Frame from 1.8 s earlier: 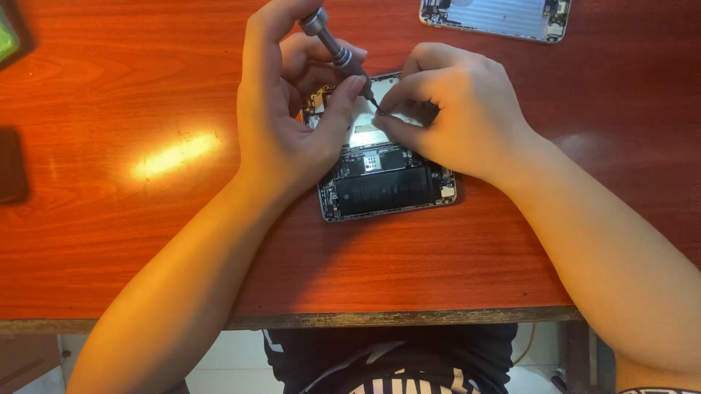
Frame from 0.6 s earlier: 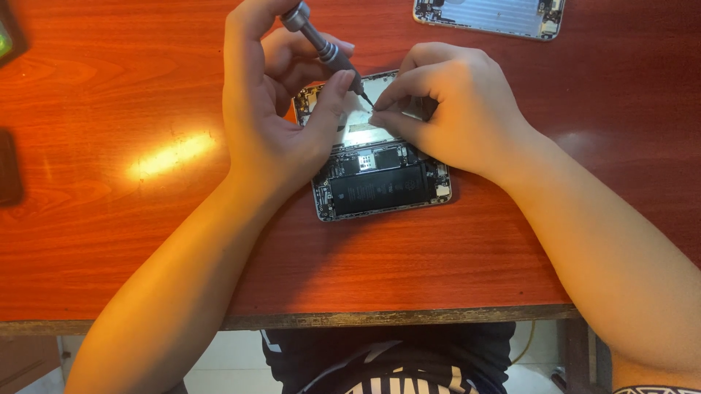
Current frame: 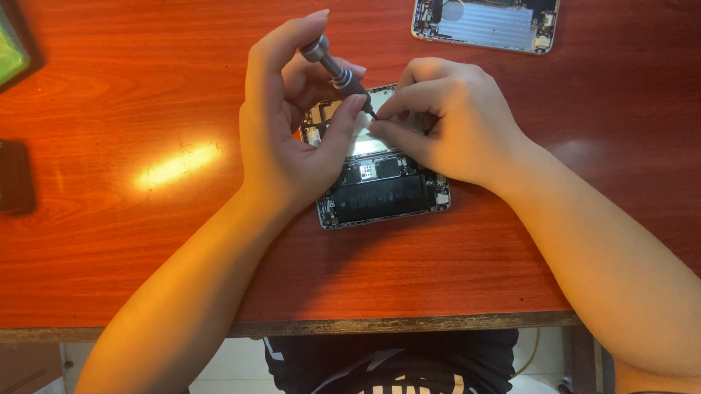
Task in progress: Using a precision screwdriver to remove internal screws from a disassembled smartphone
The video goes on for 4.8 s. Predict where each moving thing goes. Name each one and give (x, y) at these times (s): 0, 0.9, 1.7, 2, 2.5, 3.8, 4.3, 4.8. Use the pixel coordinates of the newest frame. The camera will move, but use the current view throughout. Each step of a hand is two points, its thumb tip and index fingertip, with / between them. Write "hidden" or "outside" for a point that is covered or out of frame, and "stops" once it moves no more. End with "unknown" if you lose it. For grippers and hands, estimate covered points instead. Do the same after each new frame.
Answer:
silver precision screwdriver: (342, 79) (370, 112) (440, 156) (443, 158) hidden hidden hidden hidden
left hand: (362, 95)/(322, 25) (377, 125)/(358, 63) (441, 171)/(446, 126) (442, 173)/(454, 127) (509, 175)/(506, 178) (462, 162)/(521, 192) (500, 187)/(514, 168) (461, 174)/(507, 193)
right hand: (371, 130)/(380, 125) (413, 133)/(407, 78) (454, 153)/(469, 151) (457, 153)/(472, 153) (470, 157)/(470, 150) (458, 143)/(485, 163) (485, 158)/(501, 155) (473, 148)/(486, 158)

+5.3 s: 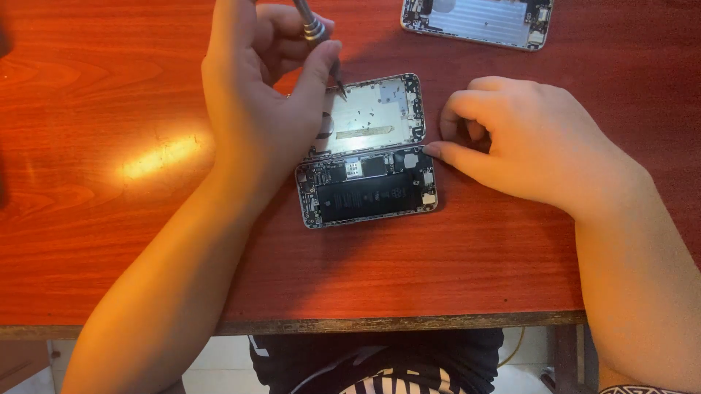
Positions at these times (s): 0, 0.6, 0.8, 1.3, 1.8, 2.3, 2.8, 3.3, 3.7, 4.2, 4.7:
silver precision screwdriver: (315, 32) (380, 85) (400, 105) (404, 109) (414, 112) (432, 137) (440, 143) hidden hidden hidden (346, 55)
left hand: (331, 47)/(299, 29) (396, 97)/(372, 20) (408, 115)/(396, 57) (410, 120)/(404, 61) (413, 128)/(427, 70) (435, 153)/(452, 96) (437, 164)/(464, 110) (440, 160)/(480, 176) (496, 189)/(483, 185) (460, 155)/(482, 180) (363, 75)/(331, 0)
right hand: (436, 151)/(460, 144) (406, 157)/(412, 138) (406, 144)/(419, 143) (412, 143)/(428, 148) (416, 139)/(429, 141) (449, 134)/(479, 151) (455, 142)/(490, 153) (469, 155)/(469, 158) (467, 149)/(476, 158) (446, 144)/(494, 157) (440, 147)/(474, 150)

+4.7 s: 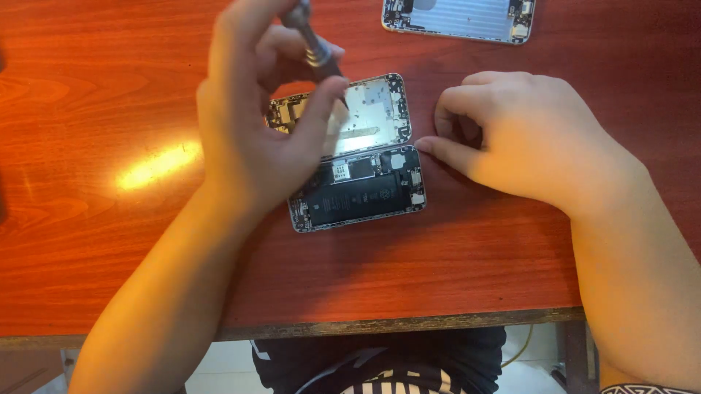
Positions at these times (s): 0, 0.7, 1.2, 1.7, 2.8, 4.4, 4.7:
silver precision screwdriver: (319, 57) (341, 67) (336, 70) (329, 66) (365, 93) (412, 84) (413, 73)
left hand: (341, 77)/(296, 3) (354, 88)/(332, 15) (364, 86)/(313, 15) (347, 81)/(318, 17) (382, 110)/(356, 39) unknown
right hand: (427, 145)/(462, 147) (422, 131)/(440, 128) (370, 130)/(380, 131) (421, 86)/(429, 86) (387, 133)/(397, 132) (417, 97)/(433, 110) (416, 95)/(431, 109)

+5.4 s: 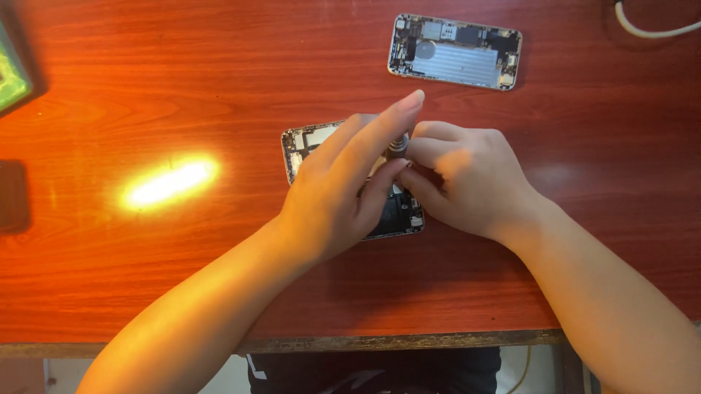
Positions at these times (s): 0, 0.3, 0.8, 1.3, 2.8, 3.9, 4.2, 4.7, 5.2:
silver precision screwdriver: (399, 144) (408, 134) (420, 145) (387, 155) hidden hidden hidden (332, 104) (338, 106)
left hand: (394, 154)/(410, 104) (382, 158)/(427, 132) (375, 175)/(436, 150) (390, 171)/(395, 123) (430, 191)/(419, 209) (408, 194)/(418, 215) (410, 186)/(418, 209) (338, 127)/(330, 60) (346, 127)/(334, 61)
right hand: (400, 163)/(403, 164) (407, 175)/(418, 180) (408, 180)/(431, 184) (435, 142)/(444, 144) (423, 184)/(454, 179) (422, 183)/(457, 178) (423, 182)/(461, 180) (419, 182)/(456, 178) (405, 158)/(414, 151)

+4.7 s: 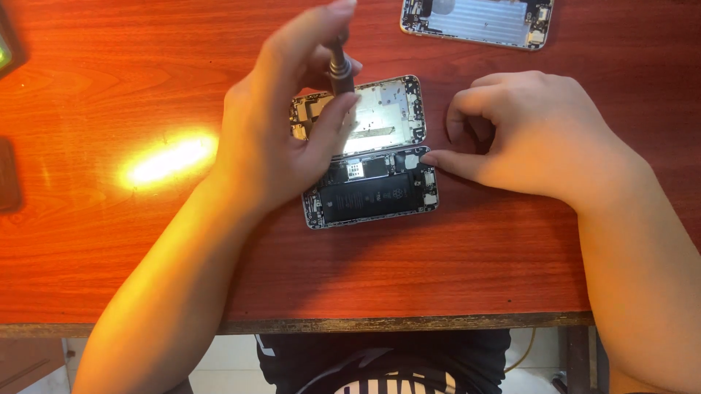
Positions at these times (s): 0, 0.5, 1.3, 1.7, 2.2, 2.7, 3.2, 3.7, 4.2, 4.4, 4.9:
silver precision screwdriver: (341, 70) (347, 72) (344, 91) (355, 90) (327, 74) (374, 111) (378, 113) (379, 114) (382, 119) (419, 164) (428, 161)
left hand: (347, 98)/(338, 15) (356, 98)/(344, 16) (376, 115)/(294, 49) (383, 117)/(318, 45) (360, 99)/(292, 14) (390, 140)/(373, 64) (391, 146)/(380, 67) (391, 148)/(380, 68) (397, 152)/(382, 72) (432, 190)/(426, 125) (433, 186)/(439, 126)
right hand: (435, 160)/(476, 155) (420, 133)/(430, 125) (400, 132)/(413, 139) (398, 137)/(412, 138) (429, 143)/(466, 144) (428, 164)/(478, 164) (429, 164)/(476, 164) (428, 165)/(477, 165) (431, 164)/(478, 164) (441, 156)/(473, 156) (450, 154)/(479, 163)

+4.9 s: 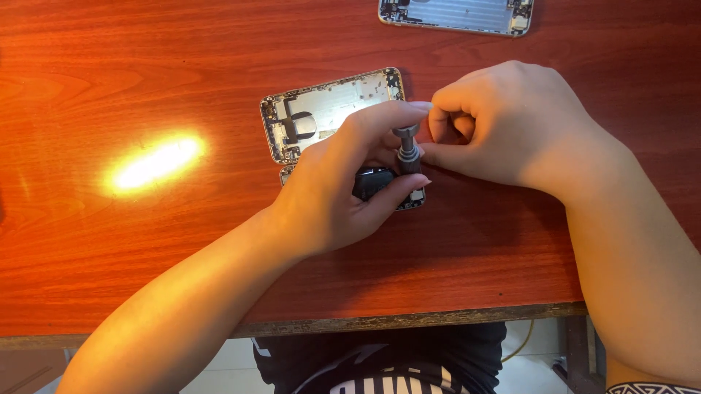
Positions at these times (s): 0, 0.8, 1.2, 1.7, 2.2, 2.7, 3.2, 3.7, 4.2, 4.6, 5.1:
silver precision screwdriver: (409, 153) (412, 154) hidden hidden hidden hidden hidden (266, 23) (327, 65) (328, 65) (348, 86)
left hand: (416, 179)/(417, 116) (417, 180)/(424, 115) (464, 215)/(448, 230) (447, 197)/(467, 230) (434, 184)/(463, 215) (433, 186)/(461, 214) (407, 180)/(473, 167) (291, 43)/outside (344, 87)/(313, 7) (344, 87)/(313, 6) (374, 108)/(327, 25)
right hand: (435, 145)/(465, 153) (435, 144)/(460, 154) (429, 149)/(462, 151) (457, 145)/(460, 153) (444, 145)/(457, 158) (442, 147)/(460, 152) (441, 148)/(455, 153) (417, 152)/(457, 148) (412, 153)/(461, 151) (412, 154)/(459, 153) (374, 141)/(385, 121)

